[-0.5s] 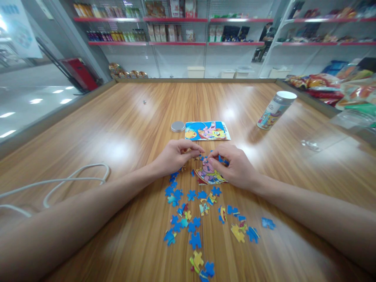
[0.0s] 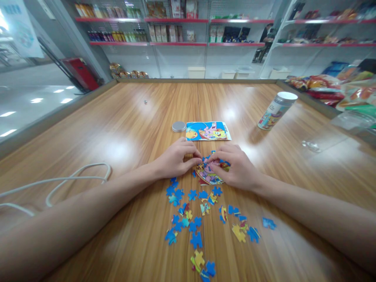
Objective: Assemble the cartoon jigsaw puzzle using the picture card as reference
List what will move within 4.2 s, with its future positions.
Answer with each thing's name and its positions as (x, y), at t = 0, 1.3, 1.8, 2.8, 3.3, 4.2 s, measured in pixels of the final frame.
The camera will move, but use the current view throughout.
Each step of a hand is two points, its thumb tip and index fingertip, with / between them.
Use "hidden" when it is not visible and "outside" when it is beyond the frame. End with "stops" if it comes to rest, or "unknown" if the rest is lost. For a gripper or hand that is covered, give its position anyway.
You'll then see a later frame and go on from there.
blue and orange patterned puzzle piece: (203, 161) (198, 164) (197, 165) (190, 153) (188, 155) (184, 168)
left hand: (202, 161)/(201, 161) (197, 162)/(192, 165) (195, 163)/(192, 166) (196, 158)/(194, 158) (197, 155)/(196, 156) (183, 173)/(184, 166)
right hand: (212, 165)/(210, 164) (211, 169)/(208, 165) (211, 169)/(208, 165) (212, 168)/(208, 165) (212, 169)/(213, 169) (222, 161)/(217, 163)

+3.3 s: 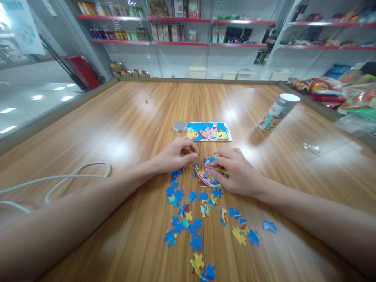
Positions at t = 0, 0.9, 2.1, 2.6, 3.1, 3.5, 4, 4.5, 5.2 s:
blue and orange patterned puzzle piece: (189, 155) (184, 169) (191, 164) (192, 164) stops
left hand: (198, 156)/(196, 156) (183, 173)/(184, 166) (192, 162)/(190, 162) (190, 166)/(190, 165) (195, 166)/(187, 169) (194, 163)/(186, 168) (196, 164)/(188, 169) (195, 166)/(187, 171) (190, 171)/(189, 165)
right hand: (212, 170)/(214, 170) (222, 162)/(218, 163) (218, 164)/(215, 165) (218, 164)/(215, 166) (217, 165)/(215, 166) (217, 165)/(215, 166) (217, 165)/(213, 165) (210, 178)/(201, 173) (209, 178)/(199, 173)

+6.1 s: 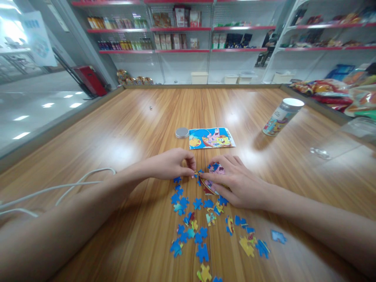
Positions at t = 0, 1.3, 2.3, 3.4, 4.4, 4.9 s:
blue and orange patterned puzzle piece: (197, 174) (203, 167) (203, 173) stops
left hand: (193, 174)/(193, 172) (203, 165)/(199, 167) (207, 183)/(214, 163) (207, 183)/(214, 167) (205, 185)/(220, 175) (206, 176)/(219, 170)
right hand: (214, 185)/(202, 178) (222, 169)/(213, 166) (219, 179)/(209, 179) (223, 174)/(208, 171) (231, 164)/(224, 165) (215, 210)/(209, 207)

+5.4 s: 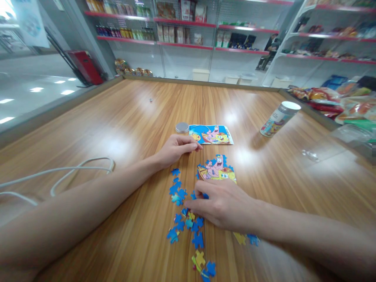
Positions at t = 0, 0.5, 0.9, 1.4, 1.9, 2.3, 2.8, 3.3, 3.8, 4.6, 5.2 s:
red and blue puzzle piece: (186, 210) (189, 215) (198, 213) (202, 204) (206, 194) (203, 176) (201, 183) stops
blue and turquoise puzzle piece: (189, 223) (203, 226) (201, 238) stops
left hand: (199, 147)/(201, 151) (198, 150)/(200, 155) (199, 152)/(201, 155) (199, 152)/(202, 156) (200, 154)/(202, 157) (199, 168)/(210, 167) (197, 175)/(207, 178) (199, 176)/(208, 176) (197, 162)/(213, 161) (198, 161)/(214, 160) (200, 164)/(212, 165)
right hand: (195, 207)/(192, 207) (198, 214)/(198, 215) (211, 207)/(196, 205) (202, 217)/(201, 217) (207, 193)/(210, 197) (213, 182)/(206, 179) (201, 188)/(208, 189) (210, 179)/(204, 178) (220, 186)/(212, 190) (215, 227)/(213, 217) (217, 192)/(216, 190)

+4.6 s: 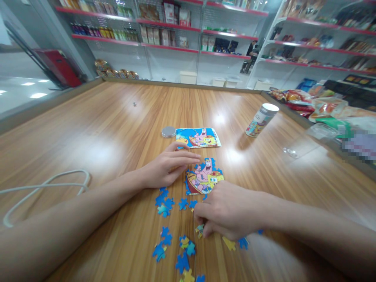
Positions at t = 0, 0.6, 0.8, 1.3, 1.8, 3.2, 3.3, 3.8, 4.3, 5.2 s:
blue puzzle piece: (208, 199) (208, 199) (208, 199) (208, 199) (208, 199) (194, 171) (196, 167) (194, 173) stops
left hand: (186, 166)/(202, 164) (188, 169)/(201, 169) (189, 178)/(203, 171) (189, 186)/(202, 179) (188, 189)/(199, 185) (190, 193)/(199, 190) (189, 193)/(200, 190) (189, 193)/(201, 189) (189, 194)/(200, 190) (189, 193)/(197, 190)
right hand: (206, 234)/(204, 224) (207, 197)/(206, 194) (219, 181)/(223, 183) (216, 197)/(214, 196) (215, 208)/(216, 208) (198, 168)/(190, 169) (200, 164)/(192, 164) (198, 168)/(196, 170) (196, 169)/(193, 173) (201, 180)/(196, 182)

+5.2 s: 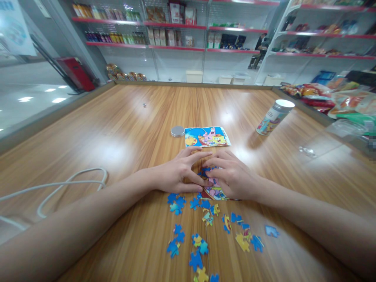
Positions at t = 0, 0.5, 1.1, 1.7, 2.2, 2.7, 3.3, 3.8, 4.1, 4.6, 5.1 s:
blue and turquoise puzzle piece: (204, 248) (204, 248) (204, 248) (204, 248) (204, 248) (204, 248) (204, 248) (204, 248) (204, 248) (201, 255) (200, 240)
right hand: (211, 179)/(207, 182) (220, 169)/(209, 172) (210, 169)/(207, 168) (204, 170)/(202, 174) (203, 170)/(199, 173) (210, 168)/(204, 172) (229, 151)/(220, 154) (224, 203)/(224, 207) (215, 235)/(215, 227) (205, 249)/(203, 238) (201, 244)/(201, 233)

